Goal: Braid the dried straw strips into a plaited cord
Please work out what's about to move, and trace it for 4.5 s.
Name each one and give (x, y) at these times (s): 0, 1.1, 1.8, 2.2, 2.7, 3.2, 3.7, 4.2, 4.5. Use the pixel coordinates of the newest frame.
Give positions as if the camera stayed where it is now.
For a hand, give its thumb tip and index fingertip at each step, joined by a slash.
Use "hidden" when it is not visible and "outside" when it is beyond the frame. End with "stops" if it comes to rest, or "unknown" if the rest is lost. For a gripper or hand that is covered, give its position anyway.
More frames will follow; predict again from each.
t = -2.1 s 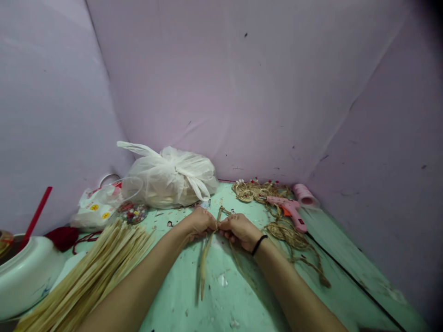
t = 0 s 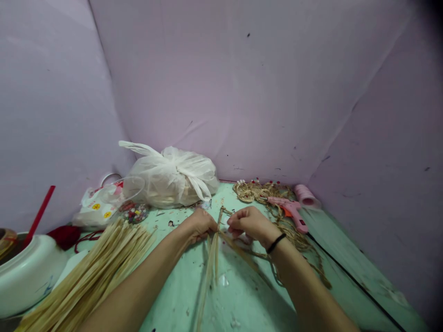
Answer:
left hand: (218, 229)/(214, 227) (217, 229)/(215, 227) (218, 229)/(215, 227) (216, 228)/(214, 228) (214, 234)/(213, 238) (213, 222)/(212, 227) (217, 232)/(215, 236) (218, 232)/(214, 235) (218, 231)/(212, 233)
right hand: (229, 226)/(229, 228) (224, 227)/(222, 230) (226, 222)/(224, 227) (219, 229)/(220, 233) (220, 232)/(222, 232) (218, 229)/(221, 233) (221, 233)/(219, 233) (226, 237)/(224, 244) (220, 245)/(217, 249)

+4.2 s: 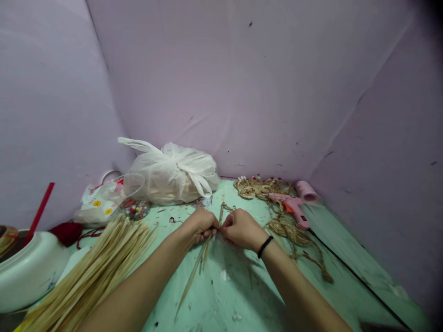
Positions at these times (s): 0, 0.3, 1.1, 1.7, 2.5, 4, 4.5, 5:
single dried straw strip: hidden hidden hidden hidden hidden (140, 246) (188, 226) (253, 252)
right hand: (228, 233)/(225, 240) (221, 241)/(218, 245) (221, 228)/(227, 227) (223, 229)/(225, 228) (222, 231)/(222, 229) (156, 245)/(152, 244) (184, 197)/(189, 197) (229, 221)/(233, 226)

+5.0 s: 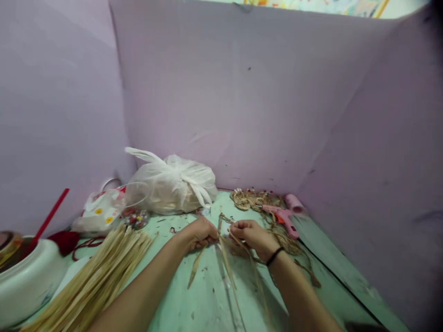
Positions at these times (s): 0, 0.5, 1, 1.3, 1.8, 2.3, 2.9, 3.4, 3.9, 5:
single dried straw strip: (252, 260) (249, 268) (252, 267) (253, 267) (248, 272) (233, 277) (218, 280) (215, 276) (211, 279) (210, 280)
right hand: (229, 230)/(233, 235) (223, 235)/(224, 239) (222, 234)/(223, 240) (224, 236)/(226, 242) (224, 238)/(224, 243) (225, 240)/(224, 248) (220, 235)/(226, 235) (220, 236)/(223, 237) (224, 238)/(224, 239) (222, 234)/(229, 240)

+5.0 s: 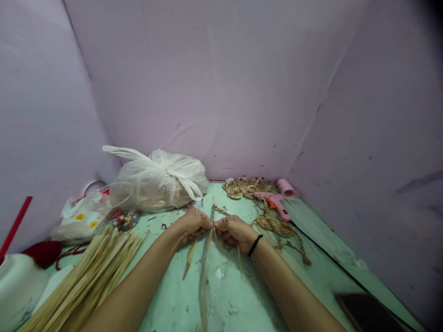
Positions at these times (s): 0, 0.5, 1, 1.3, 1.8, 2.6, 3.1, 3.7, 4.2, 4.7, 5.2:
left hand: (213, 226)/(207, 228) (209, 229)/(207, 233) (223, 239)/(223, 239) (213, 221)/(215, 227) (214, 231)/(212, 235) (214, 234)/(207, 236) (213, 236)/(210, 239) (210, 232)/(206, 232) (209, 233)/(203, 235) (212, 233)/(202, 236) (212, 235)/(205, 236)
right hand: (214, 226)/(221, 230) (215, 230)/(218, 231) (221, 233)/(220, 230) (217, 229)/(217, 228) (219, 234)/(217, 232) (216, 236)/(212, 235) (221, 236)/(221, 240) (214, 238)/(214, 245) (253, 247)/(249, 244) (261, 216)/(254, 211) (253, 209)/(248, 207)

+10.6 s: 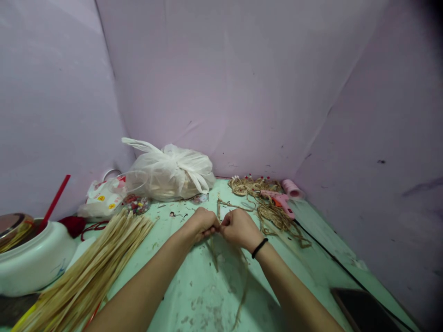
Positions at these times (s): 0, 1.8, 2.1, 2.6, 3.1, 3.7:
left hand: (221, 227)/(216, 227) (224, 234)/(219, 237) (218, 221)/(219, 226) (219, 231)/(218, 233) stops
right hand: (223, 228)/(223, 233) (223, 231)/(225, 230) (221, 228)/(221, 229) (226, 233)/(223, 233) (229, 238)/(224, 243) (221, 230)/(223, 231)

